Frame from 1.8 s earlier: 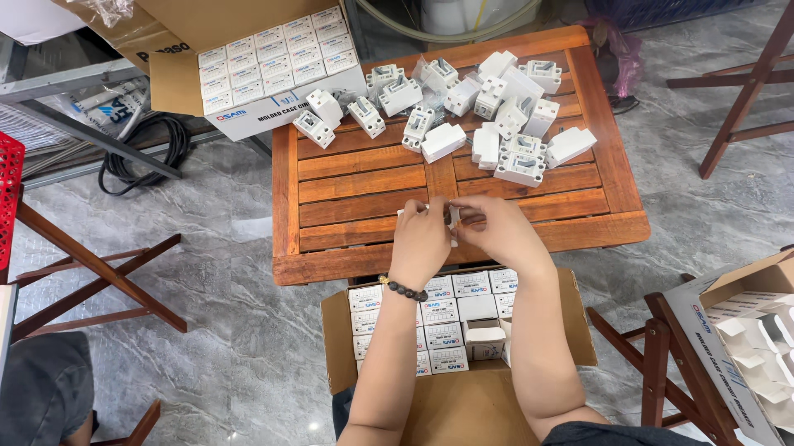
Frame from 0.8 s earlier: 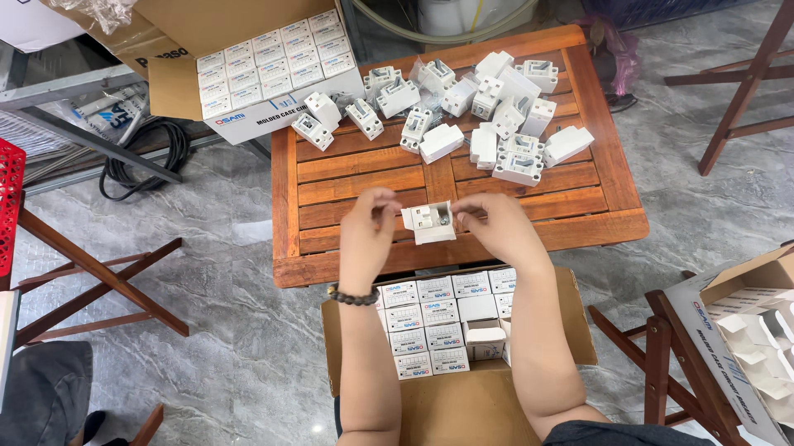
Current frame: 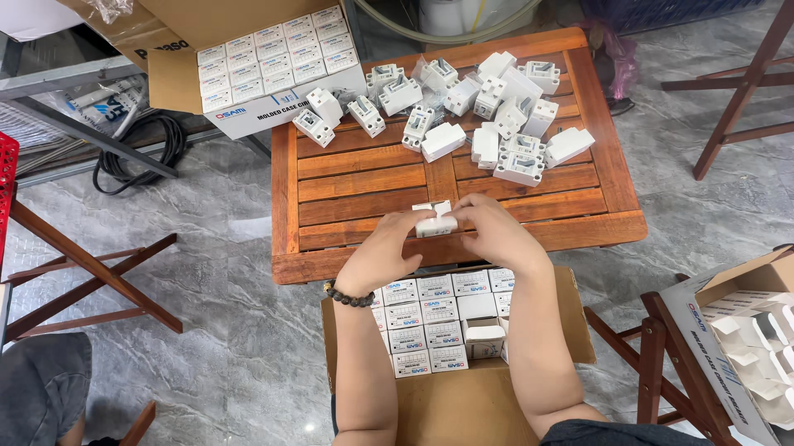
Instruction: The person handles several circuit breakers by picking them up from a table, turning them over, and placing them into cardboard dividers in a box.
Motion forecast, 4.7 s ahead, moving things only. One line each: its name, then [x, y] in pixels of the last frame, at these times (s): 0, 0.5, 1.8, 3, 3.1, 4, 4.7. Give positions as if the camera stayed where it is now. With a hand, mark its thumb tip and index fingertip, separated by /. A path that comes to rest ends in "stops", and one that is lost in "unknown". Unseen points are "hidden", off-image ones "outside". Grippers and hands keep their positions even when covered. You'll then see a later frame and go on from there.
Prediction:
small white product box: [435, 222] [433, 215] [432, 216] [432, 314] [438, 311] [488, 316] [478, 330]
small white product box: [484, 338] [484, 338] [484, 338] [502, 333] [516, 318] [537, 264] [514, 261]
left hand: [420, 254]/[430, 214] [425, 207]/[428, 190] [421, 199]/[424, 197] [437, 331]/[424, 288] [443, 328]/[430, 293] [493, 341]/[486, 306] [482, 324]/[471, 281]
right hand: [462, 239]/[446, 221] [447, 209]/[445, 197] [440, 195]/[435, 194] [515, 339]/[519, 333] [543, 321]/[536, 308] [567, 266]/[565, 244] [532, 270]/[534, 257]

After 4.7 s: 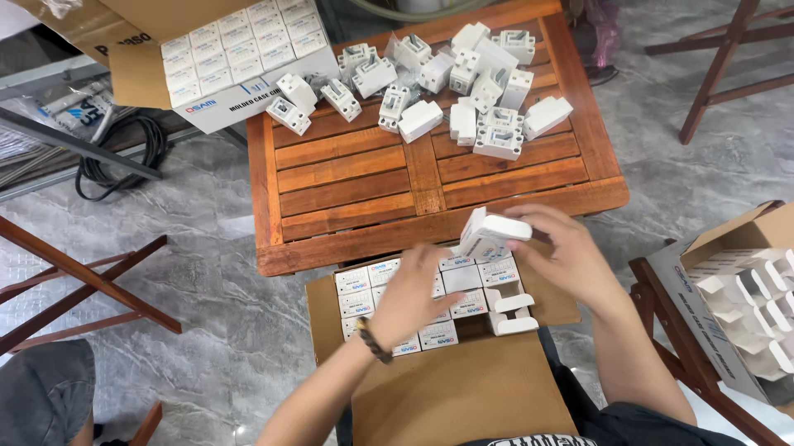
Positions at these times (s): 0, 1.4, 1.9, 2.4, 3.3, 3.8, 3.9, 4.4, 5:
small white product box: [489, 234] [416, 187] [416, 187] [416, 187] hidden hidden hidden hidden hidden
white circuit breaker: [288, 115] [282, 113] [295, 130] [327, 190] [412, 200] [423, 202] [426, 201] [403, 215] [406, 208]
left hand: [464, 299]/[451, 258] [297, 132]/[265, 104] [314, 146]/[281, 118] [326, 201]/[314, 180] [424, 217]/[395, 176] [431, 225]/[416, 177] [433, 223]/[420, 175] [441, 207]/[394, 184] [366, 213]/[403, 181]
right hand: [506, 242]/[509, 229] [436, 258]/[437, 201] [456, 307]/[449, 281] [439, 322]/[429, 299] [436, 232]/[443, 150] [436, 224]/[442, 170] [437, 220]/[443, 167] [414, 226]/[415, 186] [413, 230]/[414, 180]

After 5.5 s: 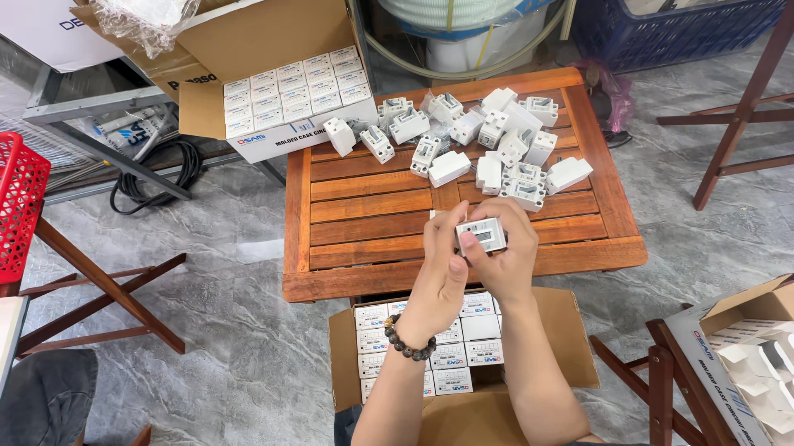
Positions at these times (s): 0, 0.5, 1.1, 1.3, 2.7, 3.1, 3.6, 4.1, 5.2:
white circuit breaker: [479, 237] [454, 236] [435, 241] [438, 242] [464, 246] [461, 242] [455, 243] [457, 244] [446, 242]
left hand: [458, 256]/[467, 203] [475, 247]/[437, 199] [422, 234]/[431, 223] [411, 233]/[433, 223] [475, 271]/[446, 207] [472, 262]/[450, 225] [465, 258]/[444, 225] [471, 261]/[455, 225] [465, 260]/[438, 205]
right hand: [459, 230]/[471, 220] [516, 264]/[445, 214] [477, 275]/[424, 221] [477, 269]/[425, 223] [493, 230]/[469, 223] [494, 229]/[467, 219] [461, 255]/[470, 213] [442, 272]/[457, 218] [457, 254]/[474, 216]

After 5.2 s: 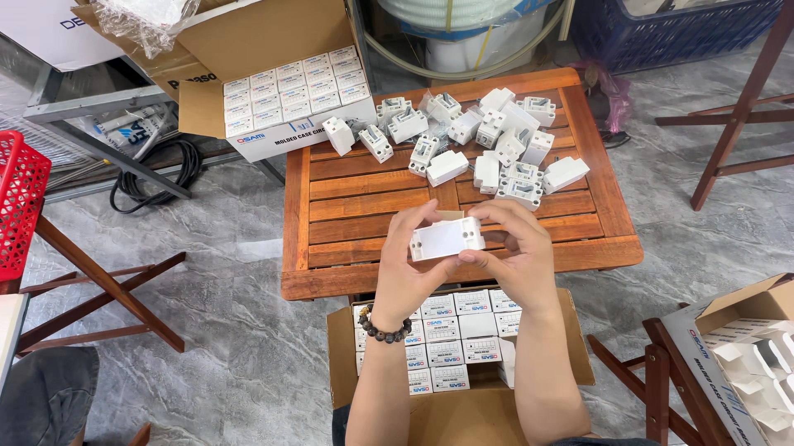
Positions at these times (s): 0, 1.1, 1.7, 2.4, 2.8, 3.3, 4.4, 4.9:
white circuit breaker: [445, 239] [444, 242] [449, 245] [450, 232] [446, 234] [439, 240] [464, 232] [450, 235]
left hand: [464, 256]/[437, 202] [453, 261]/[431, 230] [460, 261]/[444, 213] [452, 256]/[415, 199] [456, 253]/[423, 198] [442, 236]/[421, 217] [447, 250]/[449, 205] [452, 260]/[439, 210]
right hand: [456, 251]/[473, 213] [470, 247]/[474, 214] [457, 261]/[463, 218] [477, 241]/[477, 205] [455, 250]/[466, 212] [445, 258]/[451, 222] [450, 226]/[450, 210] [488, 249]/[496, 179]

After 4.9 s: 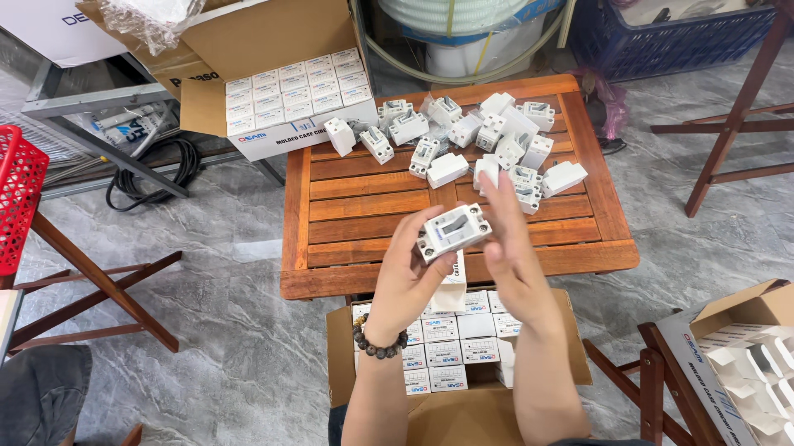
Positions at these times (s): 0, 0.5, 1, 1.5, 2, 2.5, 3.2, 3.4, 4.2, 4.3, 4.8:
small white product box: [450, 280] [446, 271] [443, 269] [458, 275] [454, 260] [459, 254] [458, 258] stops
white circuit breaker: [453, 232] [414, 223] [422, 227] [465, 241] [448, 234] [439, 235] [442, 241] [446, 242] [448, 249] stops
left hand: [455, 256]/[442, 207] [414, 242]/[397, 204] [419, 247]/[404, 208] [455, 246]/[454, 213] [443, 238]/[437, 210] [442, 245]/[427, 212] [446, 253]/[443, 223] [448, 256]/[449, 227] [440, 260]/[445, 237] stops
right hand: [491, 245]/[499, 177] [456, 275]/[447, 254] [445, 279]/[435, 246] [444, 257]/[453, 236] [457, 253]/[455, 224] [468, 246]/[460, 240] [457, 281]/[467, 242] [456, 279]/[471, 243] [458, 276]/[472, 243] [458, 276]/[473, 244] [466, 267]/[466, 234]

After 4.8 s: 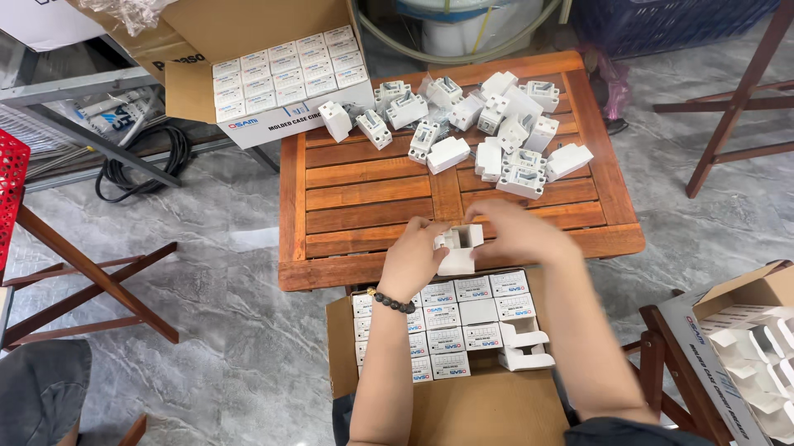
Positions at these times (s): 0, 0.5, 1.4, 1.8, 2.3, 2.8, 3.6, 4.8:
small clear bag of screws: hidden hidden hidden [458, 120] [467, 227] [456, 214] [450, 225] [460, 222]
left hand: [445, 249]/[447, 226] [446, 249]/[446, 226] [451, 248]/[451, 226] [450, 242]/[449, 219] [462, 243]/[459, 214] [448, 228]/[455, 228] [449, 222]/[450, 212] [445, 245]/[453, 242]
right hand: [471, 256]/[471, 222] [492, 126]/[490, 120] [481, 104]/[475, 97] [458, 119]/[455, 108] [464, 215]/[459, 199] [465, 232]/[466, 195] [470, 241]/[460, 223] [469, 223]/[465, 227]

